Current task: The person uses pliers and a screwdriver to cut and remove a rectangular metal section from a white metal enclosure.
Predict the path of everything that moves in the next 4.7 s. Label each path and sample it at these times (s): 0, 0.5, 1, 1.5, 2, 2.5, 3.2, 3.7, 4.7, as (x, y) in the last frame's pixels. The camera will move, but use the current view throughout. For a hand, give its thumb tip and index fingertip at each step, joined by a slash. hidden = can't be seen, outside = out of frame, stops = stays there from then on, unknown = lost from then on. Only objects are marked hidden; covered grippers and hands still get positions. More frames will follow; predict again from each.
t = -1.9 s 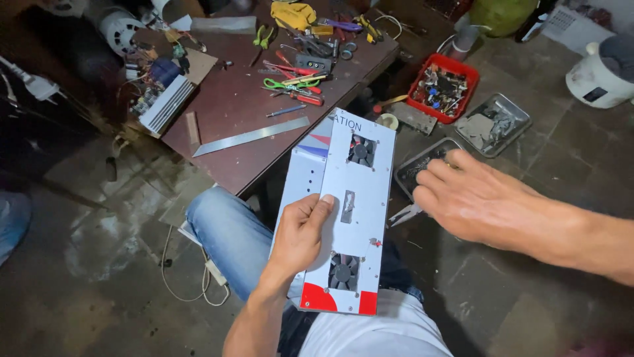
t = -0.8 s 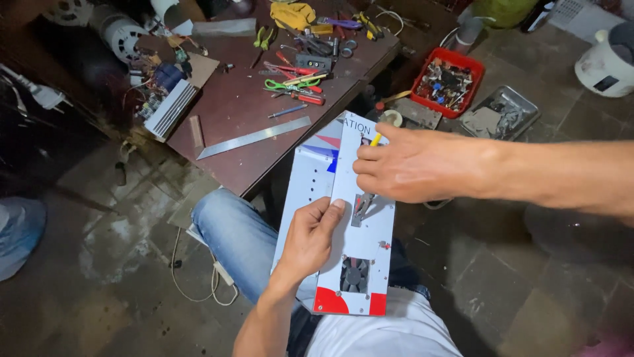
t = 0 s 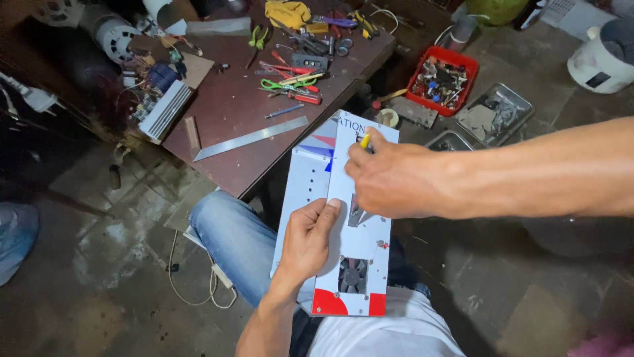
yellow-handled needle-nose pliers: (362, 206) (360, 203) (361, 207) (367, 199) (370, 191) (368, 196) (375, 204) (375, 195) (372, 206)
right hand: (375, 185)/(377, 182) (375, 183)/(374, 176) (377, 183)/(392, 180) (395, 193)/(393, 193) (391, 176)/(392, 176) (368, 214)/(399, 182) (382, 218)/(413, 188) (386, 201)/(397, 177) (384, 194)/(395, 180)

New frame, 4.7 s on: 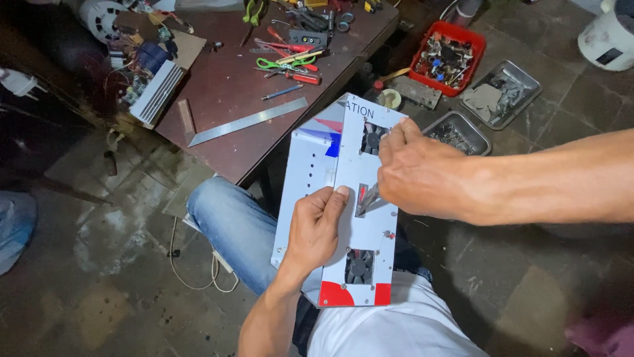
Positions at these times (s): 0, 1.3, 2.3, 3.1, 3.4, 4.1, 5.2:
white metal enclosure with two fans and red corners: (348, 202) (346, 200) (342, 197) (347, 215) (359, 223) (384, 249) (350, 232)
yellow-handled needle-nose pliers: (375, 192) (379, 191) (385, 207) (481, 197) (487, 202) (455, 189) (364, 146)
left hand: (339, 188)/(339, 221) (338, 186)/(340, 218) (327, 186)/(330, 215) (335, 186)/(296, 210) (355, 195)/(323, 220) (457, 199)/(434, 186) (213, 314)/(217, 303)
right hand: (389, 181)/(400, 166) (392, 184)/(409, 176) (401, 204)/(416, 210) (484, 207)/(478, 196) (489, 204)/(480, 186) (488, 188)/(455, 173) (372, 141)/(369, 142)

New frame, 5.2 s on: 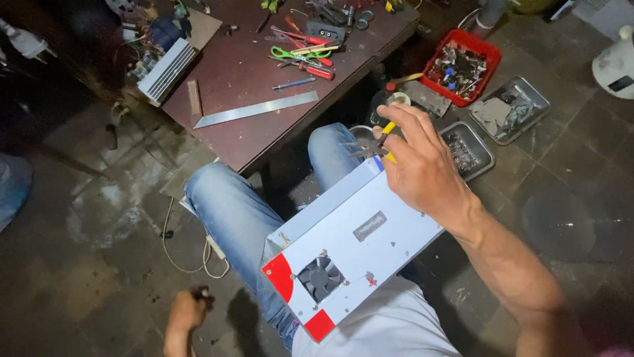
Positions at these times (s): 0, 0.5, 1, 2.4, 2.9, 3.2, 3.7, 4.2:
white metal enclosure with two fans and red corners: (357, 233) (357, 233) (357, 234) (357, 228) (355, 224) stops
yellow-handled needle-nose pliers: (379, 148) (375, 143) (410, 209) (380, 214) stops
left hand: (204, 299)/(208, 288) (238, 271)/(239, 234) (325, 242)/(310, 224) (324, 229)/(312, 229) (322, 224)/(311, 214) (321, 221)/(309, 210) (318, 217)/(311, 222) (319, 216)/(311, 214)
right hand: (388, 143)/(385, 144) (384, 145)/(384, 145) (431, 197)/(439, 205) (394, 186)/(412, 187) (399, 182)/(412, 187) (396, 182)/(412, 185) (394, 186)/(411, 184) (411, 187)/(419, 199)

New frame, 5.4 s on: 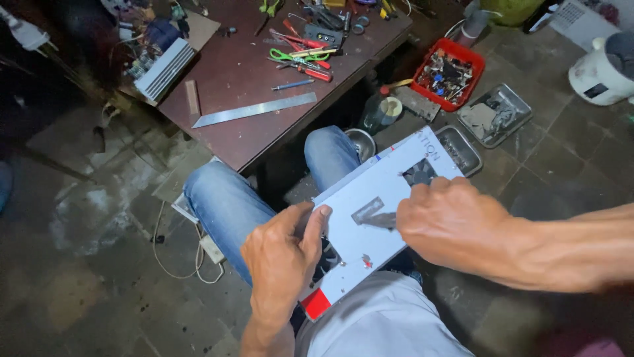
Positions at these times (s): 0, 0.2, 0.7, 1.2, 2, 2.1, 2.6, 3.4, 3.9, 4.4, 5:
white metal enclosure with two fans and red corners: (361, 215) (361, 211) (375, 213) (392, 227) (384, 220) (383, 218) (374, 216) (369, 218) stops
yellow-handled needle-nose pliers: (392, 221) (426, 208) (474, 240) (458, 246) (427, 217) (427, 216) (417, 209) (408, 201) (408, 202) (403, 205) (401, 199)
left hand: (323, 211)/(314, 210) (322, 204)/(316, 207) (345, 201)/(354, 186) (385, 206)/(390, 214) (385, 196)/(401, 188) (382, 196)/(397, 182) (373, 195)/(389, 178) (369, 194)/(385, 173) (367, 198)/(380, 178) (366, 195)/(381, 183) (367, 199)/(381, 189)
right hand: (432, 214)/(432, 225) (421, 222)/(458, 208) (469, 246)/(470, 237) (449, 254)/(479, 267) (435, 220)/(459, 247) (432, 219)/(459, 248) (421, 215)/(454, 239) (415, 201)/(436, 215) (411, 208)/(439, 211) (400, 216)/(438, 219) (399, 202)/(430, 197)

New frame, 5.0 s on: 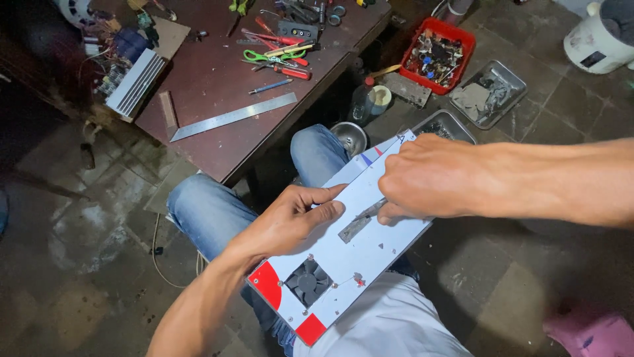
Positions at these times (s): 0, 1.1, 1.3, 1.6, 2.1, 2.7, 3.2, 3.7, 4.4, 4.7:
yellow-handled needle-nose pliers: (380, 205) (379, 211) (379, 210) (375, 211) (372, 217) (368, 219) (366, 222) (365, 222) (371, 237) (411, 263)
left hand: (343, 210)/(359, 196) (341, 203)/(360, 196) (340, 204)/(359, 194) (337, 205)/(357, 199) (340, 204)/(358, 201) (337, 204)/(355, 195) (338, 204)/(356, 197) (336, 202)/(355, 194) (339, 203)/(356, 190) (333, 200)/(353, 189)
right hand: (378, 208)/(411, 200) (372, 223)/(416, 214) (376, 222)/(413, 216) (369, 227)/(408, 219) (369, 229)/(411, 221) (358, 230)/(398, 219) (359, 231)/(401, 217) (365, 226)/(399, 214) (418, 221)/(421, 246) (415, 278)/(448, 257)

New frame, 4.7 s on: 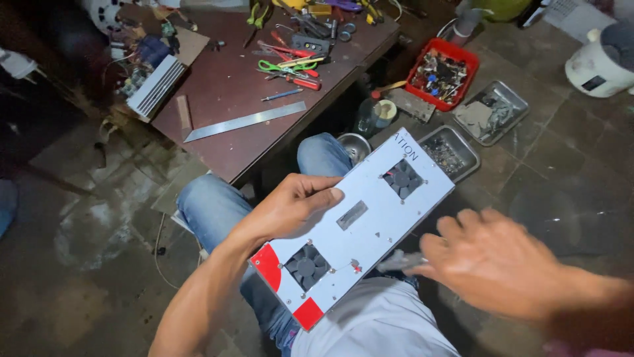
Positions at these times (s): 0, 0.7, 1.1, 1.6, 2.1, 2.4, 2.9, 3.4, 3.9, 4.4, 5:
white metal enclosure with two fans and red corners: (351, 220) (362, 237) (361, 237) (360, 238) (358, 237) (355, 238) (354, 234) (356, 232) stops
yellow-handled needle-nose pliers: (411, 261) (411, 218) (393, 221) (386, 223) (385, 225) (384, 223) (387, 224) (385, 224) (383, 225) (381, 224) (380, 235)
left hand: (340, 194)/(358, 186) (361, 213)/(331, 234) (363, 215)/(339, 238) (357, 206)/(346, 236) (354, 205)/(339, 235) (351, 206)/(340, 236) (348, 204)/(338, 234) (352, 201)/(340, 232) (350, 199)/(339, 228) (351, 198)/(339, 233) (344, 198)/(333, 229)
right hand: (414, 275)/(446, 256) (437, 202)/(437, 204) (409, 199)/(421, 206) (400, 202)/(413, 192) (404, 200)/(424, 195) (400, 220)/(414, 199) (399, 222)/(422, 206) (391, 225)/(413, 210) (400, 215)/(422, 208) (387, 221)/(415, 207) (397, 232)/(416, 231)

